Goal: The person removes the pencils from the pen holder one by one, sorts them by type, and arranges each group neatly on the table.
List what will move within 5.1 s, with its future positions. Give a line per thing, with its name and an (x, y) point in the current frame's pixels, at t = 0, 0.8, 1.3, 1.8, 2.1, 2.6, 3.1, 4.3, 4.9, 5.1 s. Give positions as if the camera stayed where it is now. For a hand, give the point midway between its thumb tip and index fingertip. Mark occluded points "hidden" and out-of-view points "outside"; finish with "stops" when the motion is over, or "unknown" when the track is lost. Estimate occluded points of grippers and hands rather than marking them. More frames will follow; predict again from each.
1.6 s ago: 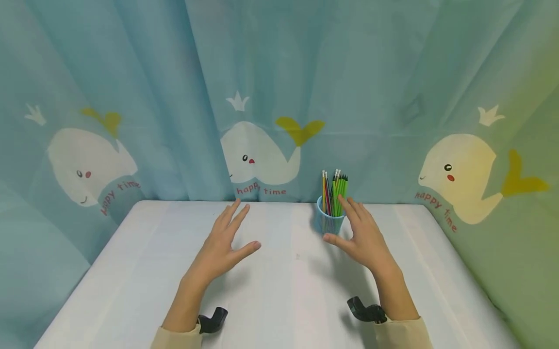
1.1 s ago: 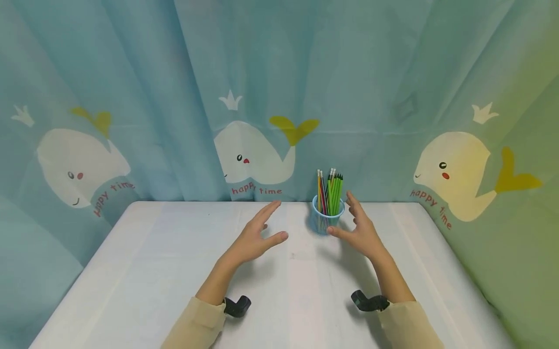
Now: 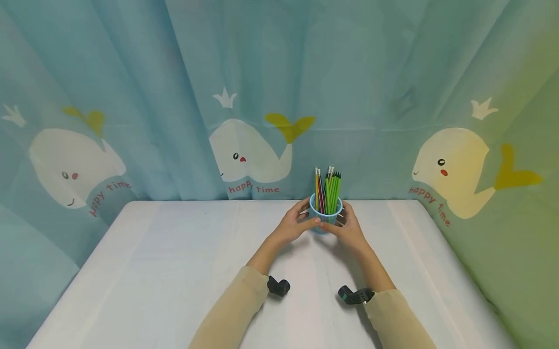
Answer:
blue pen holder with pencils: (325, 213) (311, 228) (299, 241) (283, 253) (274, 257) stops
green pencil: hidden hidden hidden hidden hidden hidden (282, 240) (306, 216) (311, 222) (310, 225)
left hand: (315, 207) (301, 222) (287, 235) (274, 248) (268, 252) stops
right hand: (328, 211) (317, 228) (306, 242) (292, 254) (284, 259) (284, 243) (283, 238) (307, 213) (313, 214) (311, 216)

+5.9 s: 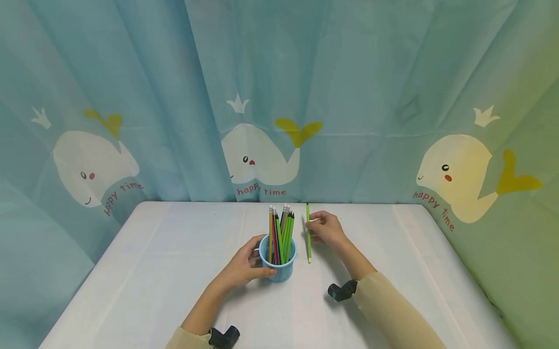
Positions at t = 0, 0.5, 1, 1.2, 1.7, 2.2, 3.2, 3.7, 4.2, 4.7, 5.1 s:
green pencil: hidden hidden hidden hidden hidden hidden (290, 239) (291, 240) (294, 237) (299, 232) (304, 226)
right hand: (307, 222) (305, 227) (303, 229) (303, 229) (305, 222) (300, 232) (290, 237) (293, 236) (296, 232) (301, 226) (308, 220)

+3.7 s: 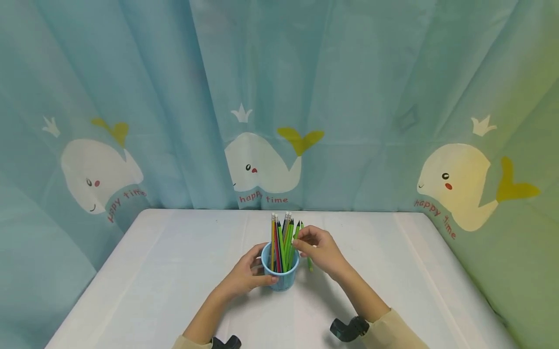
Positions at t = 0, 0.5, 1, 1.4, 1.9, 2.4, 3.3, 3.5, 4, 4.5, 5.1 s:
green pencil: (293, 246) (296, 244) (301, 238) (306, 232) (317, 231) (322, 232) (318, 243) (317, 245) stops
right hand: (295, 242) (298, 238) (303, 232) (310, 226) (319, 219) (322, 221) (317, 230) (315, 233) (312, 235) (312, 235) (301, 229)

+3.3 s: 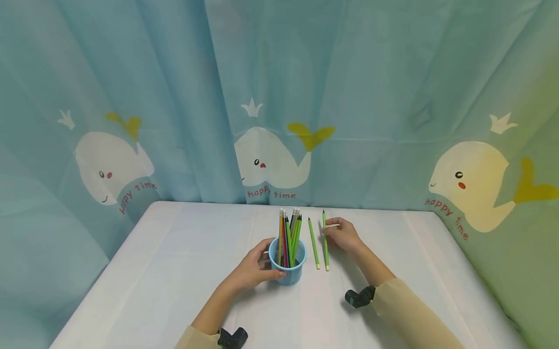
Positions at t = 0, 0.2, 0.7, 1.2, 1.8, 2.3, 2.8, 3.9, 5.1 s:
green pencil: hidden hidden hidden hidden hidden hidden (286, 240) (289, 242) (324, 228)
right hand: (324, 227) (323, 230) (320, 232) (320, 232) (309, 226) (289, 226) (281, 227) (288, 236) (328, 210)

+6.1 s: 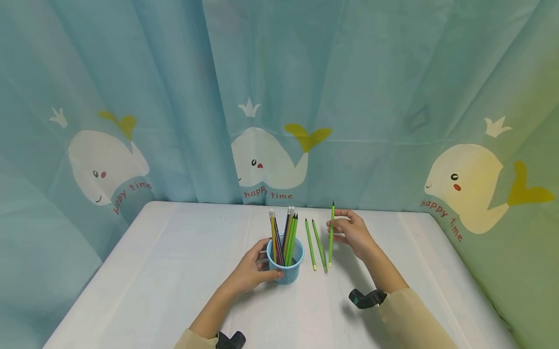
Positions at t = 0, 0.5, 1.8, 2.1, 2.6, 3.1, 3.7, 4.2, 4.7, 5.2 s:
green pencil: (332, 235) (331, 240) (320, 249) stops
green pencil: hidden hidden hidden hidden hidden (292, 241) (294, 242) (295, 238) (305, 233) (323, 224)
right hand: (333, 218) (330, 224) (322, 232) (319, 231) (302, 229) (294, 238) (295, 238) (297, 233) (309, 224) (328, 212)

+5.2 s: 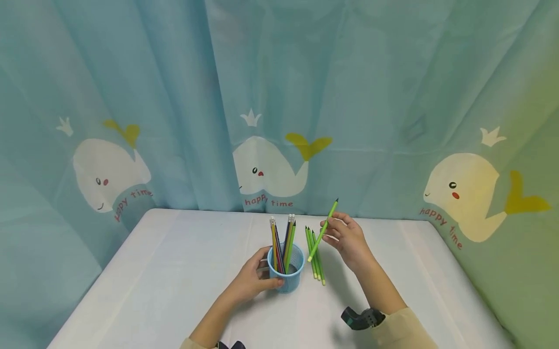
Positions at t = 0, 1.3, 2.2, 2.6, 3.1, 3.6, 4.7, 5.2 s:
green pencil: (323, 231) (333, 244) (327, 249) (325, 252) (321, 254) stops
right hand: (329, 219) (333, 234) (325, 239) (323, 241) (322, 240) (306, 235) (292, 240) (295, 238)

